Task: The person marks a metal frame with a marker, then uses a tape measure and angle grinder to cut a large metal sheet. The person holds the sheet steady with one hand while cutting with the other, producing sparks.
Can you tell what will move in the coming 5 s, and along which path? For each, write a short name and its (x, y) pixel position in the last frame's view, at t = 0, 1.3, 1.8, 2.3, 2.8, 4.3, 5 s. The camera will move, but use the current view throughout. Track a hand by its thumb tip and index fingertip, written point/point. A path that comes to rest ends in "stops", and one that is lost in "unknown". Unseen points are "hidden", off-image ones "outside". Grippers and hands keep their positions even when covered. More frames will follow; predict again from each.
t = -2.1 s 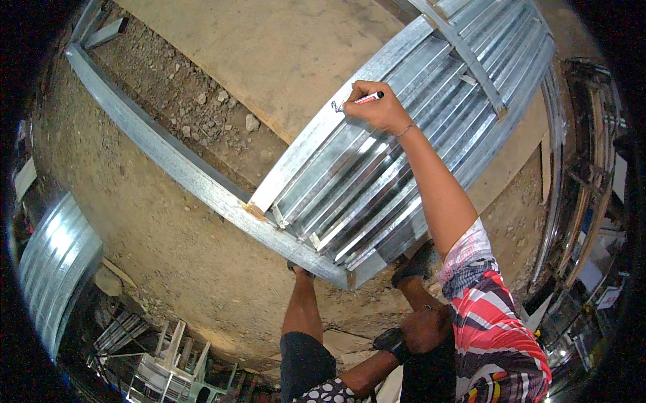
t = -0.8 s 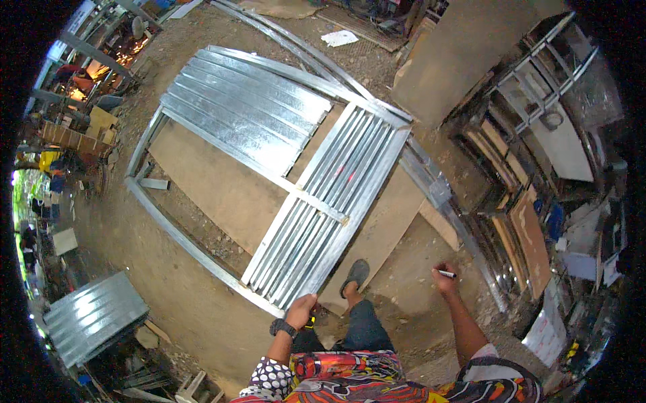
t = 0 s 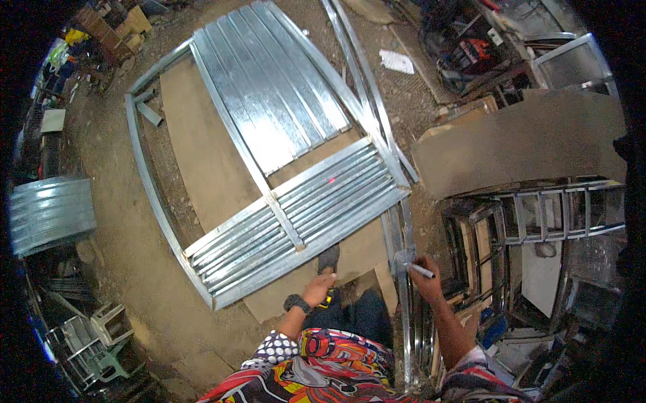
white marker pen: (422, 270) (344, 159) (345, 161) (341, 158) (345, 159) (334, 165) (338, 165)
left hand: (334, 278)/(331, 284) (413, 255)/(412, 258) (409, 247)/(405, 251) (409, 246)/(410, 250) (410, 243)/(409, 243) (413, 249)/(413, 251) (411, 247)/(412, 252)
right hand: (410, 268)/(414, 267) (335, 158)/(338, 158) (336, 160)/(338, 160) (333, 158)/(335, 157) (336, 159)/(338, 158) (325, 166)/(328, 165) (329, 164)/(332, 164)

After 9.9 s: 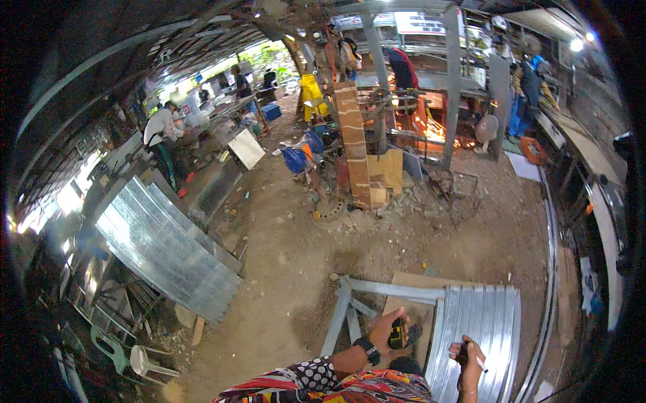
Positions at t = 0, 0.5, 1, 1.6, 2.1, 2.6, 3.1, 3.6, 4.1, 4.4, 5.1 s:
white marker pen: (479, 363) (501, 214) (512, 198) (520, 186) (576, 191) (589, 205) (604, 226) hidden hidden hidden hidden
yellow and black tape measure: (398, 332) (391, 260) (428, 202) (516, 188) (567, 193) (581, 212) (596, 229) (622, 248) hidden hidden hidden
left hand: (400, 307)/(405, 319) (389, 239)/(394, 247) (427, 190)/(430, 198) (520, 182)/(518, 189) (567, 148)/(572, 158) (590, 119)/(596, 127) (611, 181)/(611, 193) (604, 226)/(602, 230) unknown
right hand: (472, 339)/(463, 337) (489, 210)/(483, 215) (494, 191)/(491, 188) (513, 184)/(519, 190) (568, 193)/(566, 197) (583, 212)/(581, 216) (598, 231)/(595, 232) (624, 249)/(622, 252) unknown

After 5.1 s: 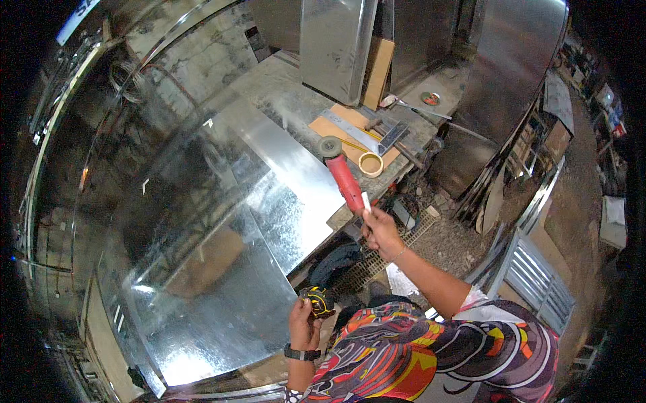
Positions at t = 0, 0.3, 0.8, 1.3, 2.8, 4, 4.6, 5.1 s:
white marker pen: (366, 204) (389, 175) (377, 157) (355, 138) hidden (321, 132) stops
yellow and black tape measure: (318, 301) (324, 288) (366, 207) (362, 155) hidden (373, 181) (389, 247) (384, 258)
left hand: (306, 298)/(312, 293) (317, 281)/(322, 278) (365, 204)/(359, 203) (366, 219)/(364, 218) (352, 286)/(341, 285) (402, 265)/(397, 254) (396, 278)/(389, 268) (399, 271)/(393, 270)
right hand: (366, 210)/(359, 217) (391, 182)/(386, 193) (380, 175)/(378, 167) (356, 152)/(356, 144) (337, 151)/(332, 141) (383, 196)/(362, 178) (391, 251)/(382, 247) (378, 255)/(368, 252)

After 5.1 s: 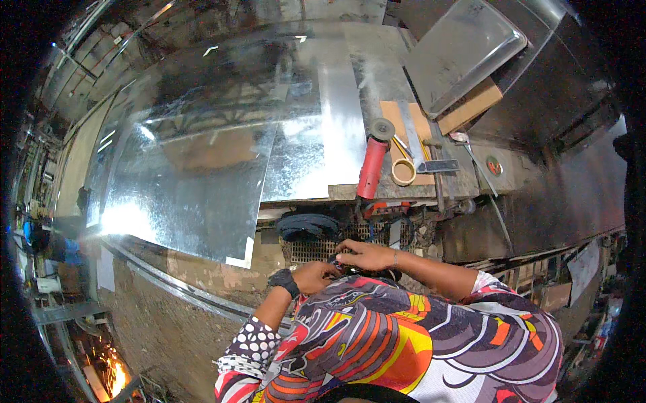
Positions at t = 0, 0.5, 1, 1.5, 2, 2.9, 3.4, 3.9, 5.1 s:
white marker pen: (402, 146) (402, 146) (402, 146) (402, 146) (402, 146) (446, 102) (341, 190) (284, 238) (284, 206)
yellow and black tape measure: (341, 264) (356, 252) (344, 246) (344, 256) (370, 253) hidden hidden hidden hidden
left hand: (338, 283)/(337, 278) (338, 276)/(342, 269) (346, 264)/(337, 264) (338, 266)/(334, 265) (355, 266)/(350, 266) (350, 252)/(347, 254) (345, 218)/(337, 212) (322, 263)/(319, 261) (294, 320)/(294, 321)
right hand: (338, 257)/(338, 248) (345, 233)/(346, 246) (338, 235)/(340, 241) (335, 247)/(341, 244) (362, 231)/(361, 231) (442, 114)/(444, 115) (345, 210)/(347, 207) (315, 252)/(325, 248) (295, 223)/(304, 216)

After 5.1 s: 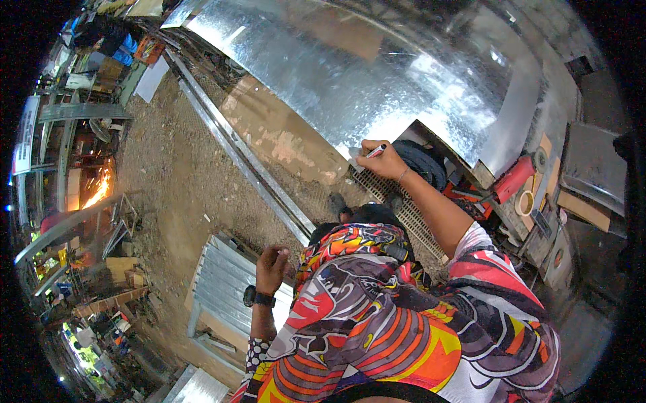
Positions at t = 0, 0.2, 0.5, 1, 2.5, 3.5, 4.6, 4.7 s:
white marker pen: (374, 152) (372, 151) (369, 151) (370, 146) (364, 146) (421, 149) (427, 153) (432, 140)
large flat metal sheet with taped corners: (323, 65) (323, 65) (323, 65) (323, 65) (323, 65) (323, 65) (299, 49) (298, 52)
left hand: (287, 251)/(286, 250) (288, 248)/(287, 248) (286, 245)/(286, 244) (285, 245)/(285, 243) (284, 246)/(283, 244) (322, 179)/(324, 174) (262, 187)/(262, 192) (248, 191)/(251, 197)
right hand: (359, 159)/(372, 161) (357, 159)/(368, 158) (356, 159)/(362, 157) (357, 152)/(366, 151) (352, 157)/(357, 153) (410, 136)/(399, 138) (419, 141)/(413, 143) (428, 124)/(423, 126)

